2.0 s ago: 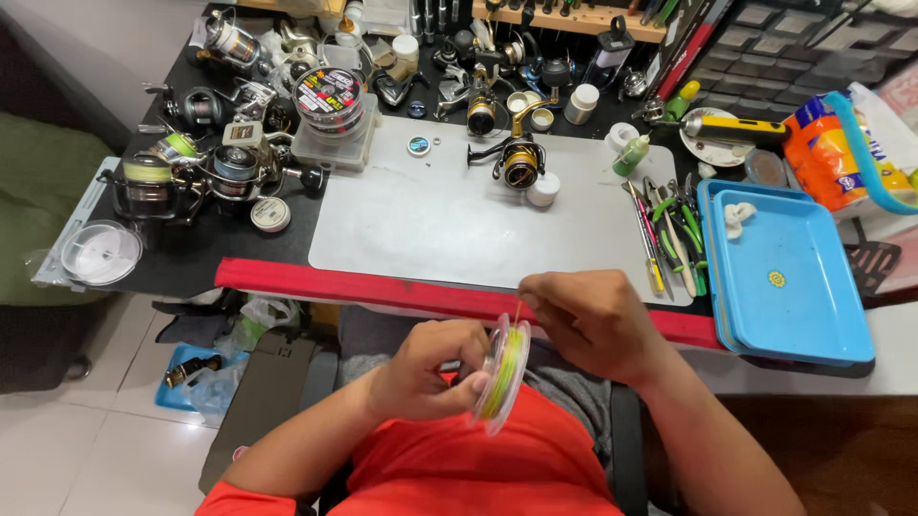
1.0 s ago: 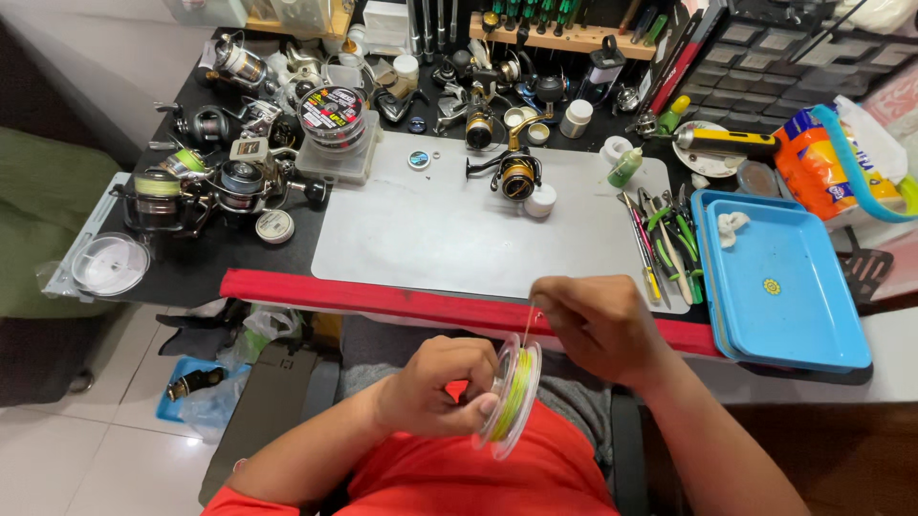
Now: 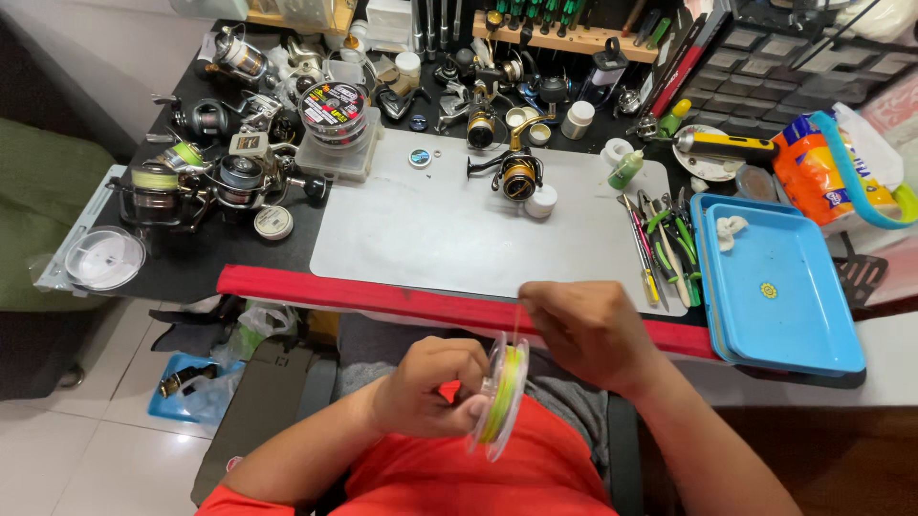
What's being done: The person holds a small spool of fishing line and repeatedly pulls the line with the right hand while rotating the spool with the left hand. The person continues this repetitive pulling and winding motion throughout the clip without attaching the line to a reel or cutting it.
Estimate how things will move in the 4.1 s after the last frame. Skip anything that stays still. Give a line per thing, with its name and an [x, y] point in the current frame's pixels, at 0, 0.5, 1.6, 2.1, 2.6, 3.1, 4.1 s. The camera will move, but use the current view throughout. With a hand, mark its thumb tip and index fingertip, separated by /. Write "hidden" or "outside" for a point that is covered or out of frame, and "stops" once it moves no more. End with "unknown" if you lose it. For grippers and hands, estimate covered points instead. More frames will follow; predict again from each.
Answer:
clear spool of yellow-green fishing line: [501, 396] [497, 394] [478, 355] [496, 335] [498, 330] [486, 346] [484, 366]
left hand: [483, 405]/[466, 395] [481, 401]/[465, 396] [462, 360]/[446, 358] [486, 340]/[469, 346] [488, 335]/[470, 338] [470, 352]/[453, 349] [472, 376]/[450, 367]
right hand: [530, 306]/[523, 302] [527, 314]/[521, 305] [461, 376]/[464, 378] [481, 368]/[482, 360] [472, 372]/[484, 372] [470, 364]/[479, 372] [462, 378]/[484, 385]

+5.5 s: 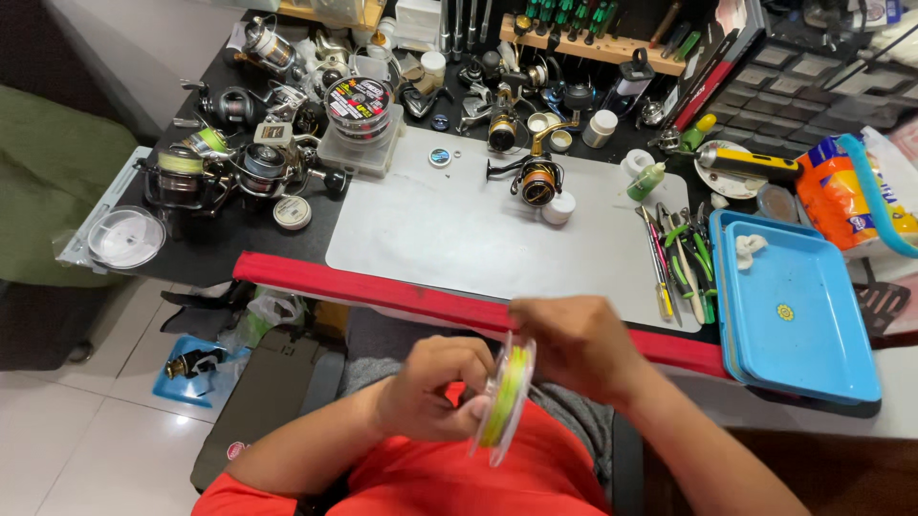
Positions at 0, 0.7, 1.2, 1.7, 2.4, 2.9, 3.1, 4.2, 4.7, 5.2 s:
clear spool of yellow-green fishing line: [505, 397] [496, 316] [499, 320] [496, 321] [520, 404] [524, 394] [501, 325] stops
left hand: [487, 403]/[475, 396] [486, 317]/[468, 327] [487, 324]/[474, 330] [486, 323]/[467, 332] [505, 408]/[485, 403] [510, 397]/[489, 393] [492, 334]/[473, 339] stops
right hand: [515, 346]/[513, 323] [486, 410]/[481, 414] [499, 411]/[489, 413] [495, 411]/[489, 403] [542, 316]/[538, 309] [546, 317]/[540, 309] [488, 417]/[494, 425] [496, 416]/[485, 410] [506, 420]/[494, 413] [496, 411]/[490, 405]

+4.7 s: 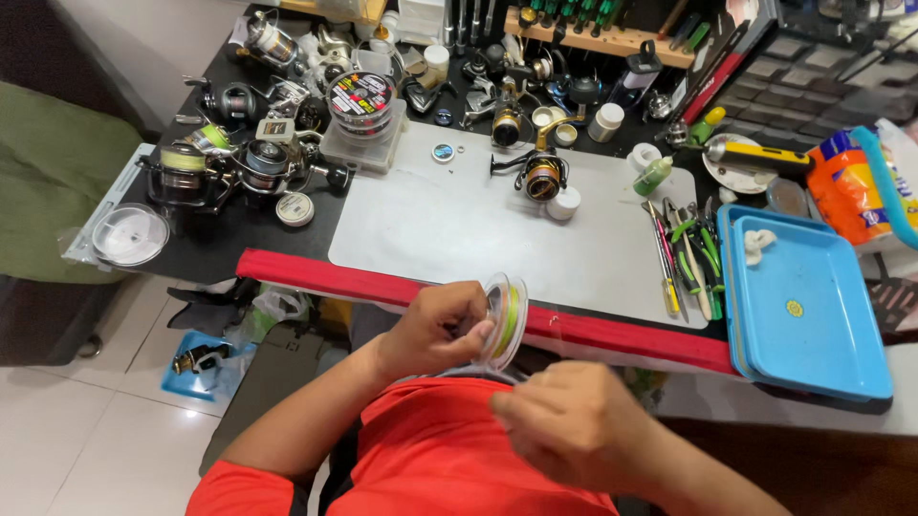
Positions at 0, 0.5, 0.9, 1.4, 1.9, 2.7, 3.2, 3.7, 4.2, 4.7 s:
clear spool of yellow-green fishing line: [503, 320] [503, 319] [493, 320] [497, 326] [501, 331] [515, 403] [516, 402] [519, 398] [517, 395] [511, 397]
left hand: [490, 325]/[475, 331] [492, 323]/[476, 331] [480, 325]/[465, 329] [485, 330]/[465, 336] [488, 334]/[470, 338] [500, 406]/[482, 401] [503, 407]/[484, 399] [504, 401]/[483, 398] [504, 400]/[485, 394] [497, 402]/[481, 397]
right hand: [508, 417]/[496, 410] [499, 407]/[492, 402] [477, 413]/[487, 424] [487, 406]/[491, 421] [492, 405]/[500, 428] [541, 310]/[533, 303] [537, 314]/[535, 314] [528, 325]/[529, 311] [537, 328]/[530, 316] [522, 339]/[519, 329]

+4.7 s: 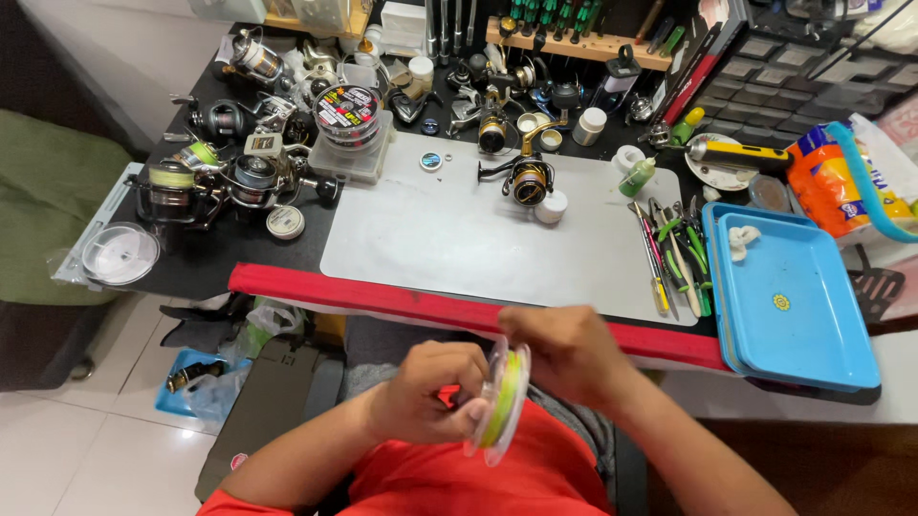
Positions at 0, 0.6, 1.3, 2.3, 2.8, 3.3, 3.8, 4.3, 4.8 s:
clear spool of yellow-green fishing line: [499, 400] [474, 332] [507, 394] [503, 401] [500, 384] [511, 385] [526, 393] [522, 395] [502, 375]
left hand: [484, 406]/[470, 401] [462, 343]/[443, 349] [492, 397]/[473, 399] [489, 408]/[470, 404] [484, 388]/[467, 388] [498, 389]/[472, 390] [511, 394]/[488, 395] [508, 398]/[485, 397] [487, 382]/[471, 381]
right hand: [509, 343]/[506, 333] [476, 419]/[484, 427] [539, 332]/[532, 331] [525, 334]/[518, 322] [528, 324]/[520, 316] [540, 333]/[531, 330] [556, 329]/[549, 320] [542, 344]/[535, 338] [511, 364]/[519, 372]

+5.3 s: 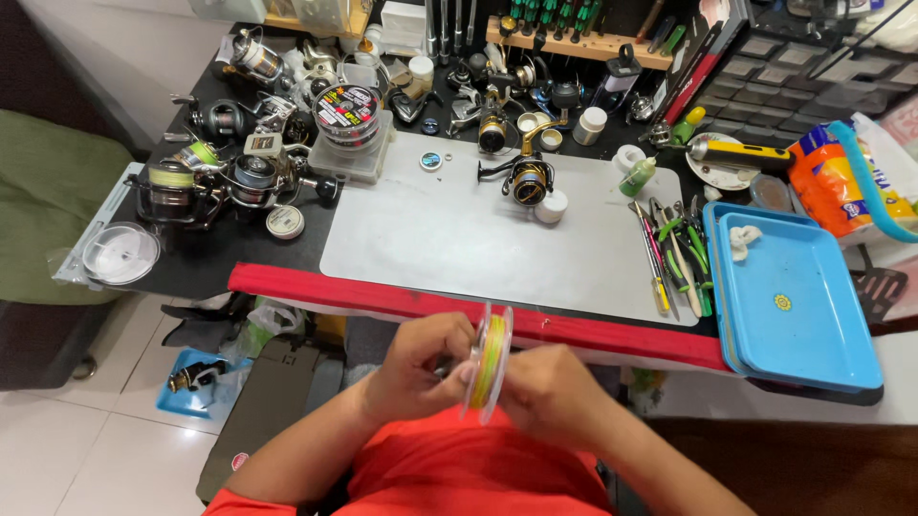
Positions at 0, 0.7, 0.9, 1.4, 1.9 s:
clear spool of yellow-green fishing line: [488, 361] [496, 355] [488, 380] [491, 366] [477, 353]
right hand: [476, 387]/[468, 384] [532, 377]/[519, 371] [498, 361]/[503, 362] [494, 367]/[500, 362] [476, 384]/[460, 372]

